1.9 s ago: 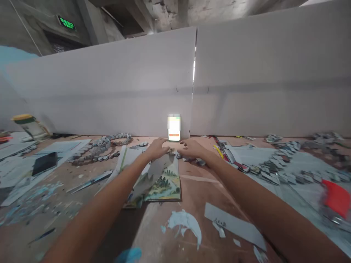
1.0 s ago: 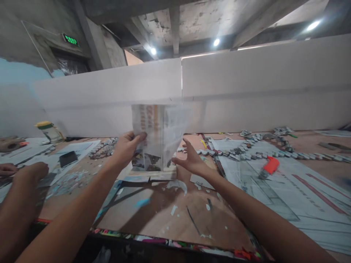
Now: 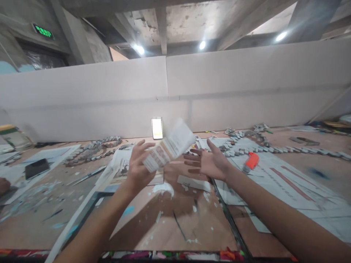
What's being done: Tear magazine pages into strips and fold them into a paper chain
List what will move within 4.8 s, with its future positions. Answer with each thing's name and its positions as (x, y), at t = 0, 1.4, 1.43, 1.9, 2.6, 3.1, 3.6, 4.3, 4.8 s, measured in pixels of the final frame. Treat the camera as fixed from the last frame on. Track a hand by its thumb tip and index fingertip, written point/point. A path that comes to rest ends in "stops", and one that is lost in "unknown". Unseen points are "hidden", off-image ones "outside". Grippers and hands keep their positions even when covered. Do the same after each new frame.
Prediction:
illustrated magazine page with figures and title: (169, 146) hidden hidden (164, 178) (160, 195) (156, 190) stops
clear acrylic plate: (233, 186) (235, 183) (235, 183) (237, 174) (164, 193) (164, 192) (159, 181) stops
right hand: (206, 141)/(190, 152) (221, 171)/(228, 158) (221, 171)/(228, 158) (225, 146)/(227, 150) (180, 204)/(169, 201) (185, 204)/(184, 177) (184, 184)/(185, 166) (185, 182)/(189, 165) (190, 169)/(191, 171)

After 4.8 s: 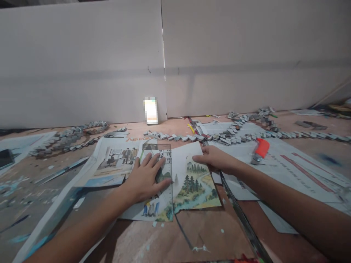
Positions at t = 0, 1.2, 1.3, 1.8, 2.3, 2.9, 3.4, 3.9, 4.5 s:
magazine piece with landscape and text on the back: (193, 178) (194, 178) (194, 178) (194, 178) (194, 178) (183, 180) (158, 193) (172, 211) (196, 148)
right hand: (193, 158)/(193, 160) (195, 160)/(192, 159) (195, 160)/(192, 158) (195, 159)/(193, 160) (195, 159)/(192, 160) (177, 162)/(181, 169) (149, 191)/(150, 194) (177, 175)/(170, 176) (206, 143)/(200, 142)

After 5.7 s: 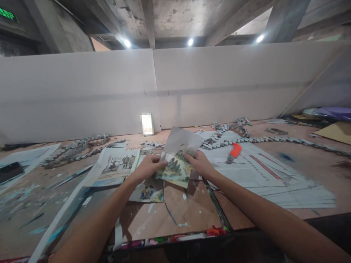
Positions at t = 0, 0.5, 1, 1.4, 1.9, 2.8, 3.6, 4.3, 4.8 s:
magazine piece with landscape and text on the back: (179, 157) (185, 149) (185, 149) (175, 147) (168, 160) (176, 155) (184, 155) (179, 164) (174, 167)
left hand: (167, 161)/(167, 166) (165, 159)/(166, 166) (161, 154)/(161, 156) (150, 145)/(148, 147) (150, 146)/(148, 147) (152, 150)/(149, 149) (158, 172)/(153, 155) (153, 170)/(150, 167) (149, 167)/(145, 161)
right hand: (183, 154)/(180, 154) (190, 147)/(188, 147) unknown

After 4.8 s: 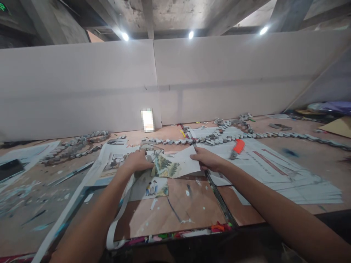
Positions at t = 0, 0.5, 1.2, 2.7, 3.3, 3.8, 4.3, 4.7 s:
magazine piece with landscape and text on the back: (177, 164) (176, 163) (180, 162) (172, 157) (177, 157) (179, 138) (178, 145) (172, 152)
left hand: (151, 164)/(146, 158) (151, 160)/(145, 163) (163, 164)/(162, 154) unknown
right hand: (190, 158)/(190, 155) (189, 158)/(189, 154) (190, 158)/(188, 153) (162, 170)/(163, 172) (192, 148)/(188, 150) (191, 136)/(189, 133) (186, 152)/(186, 151) (184, 164)/(177, 157)

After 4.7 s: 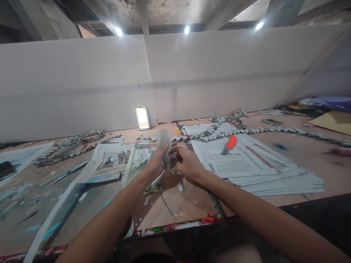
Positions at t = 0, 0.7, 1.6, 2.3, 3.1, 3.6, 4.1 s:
magazine piece with landscape and text on the back: (165, 149) (168, 155) (180, 148) (178, 154) (175, 158) stops
left hand: (170, 143)/(175, 143) (176, 156)/(178, 152) (179, 159)/(175, 162) (183, 162)/(182, 166) (171, 145)/(173, 146) (171, 145)/(173, 147) (169, 143)/(170, 147)
right hand: (177, 160)/(170, 154) (178, 145)/(177, 141) (186, 136)/(189, 142) (180, 144)/(184, 148) (179, 145)/(186, 151) (178, 146)/(187, 152) (185, 139)/(184, 152)

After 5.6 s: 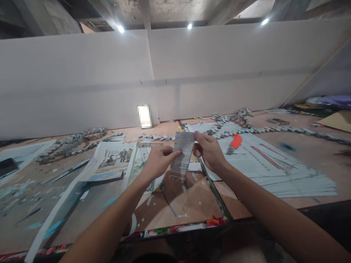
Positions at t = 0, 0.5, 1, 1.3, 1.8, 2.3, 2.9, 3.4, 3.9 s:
magazine piece with landscape and text on the back: (182, 155) (178, 150) (173, 145) (171, 144) (166, 143) (165, 141) (165, 141) (183, 151) (178, 148)
left hand: (181, 151)/(177, 160) (177, 147)/(178, 150) (172, 142)/(173, 147) (170, 141)/(172, 145) (165, 137)/(167, 141) (165, 137)/(165, 140) (169, 149)/(175, 143) (173, 165)/(185, 156) (182, 151)/(182, 159)
right hand: (193, 135)/(192, 144) (183, 143)/(192, 157) (180, 150)/(189, 161) (179, 153)/(183, 161) (177, 163)/(183, 169) (175, 159)/(179, 165) (175, 158)/(178, 157) (184, 150)/(183, 150) (184, 146)/(180, 143)

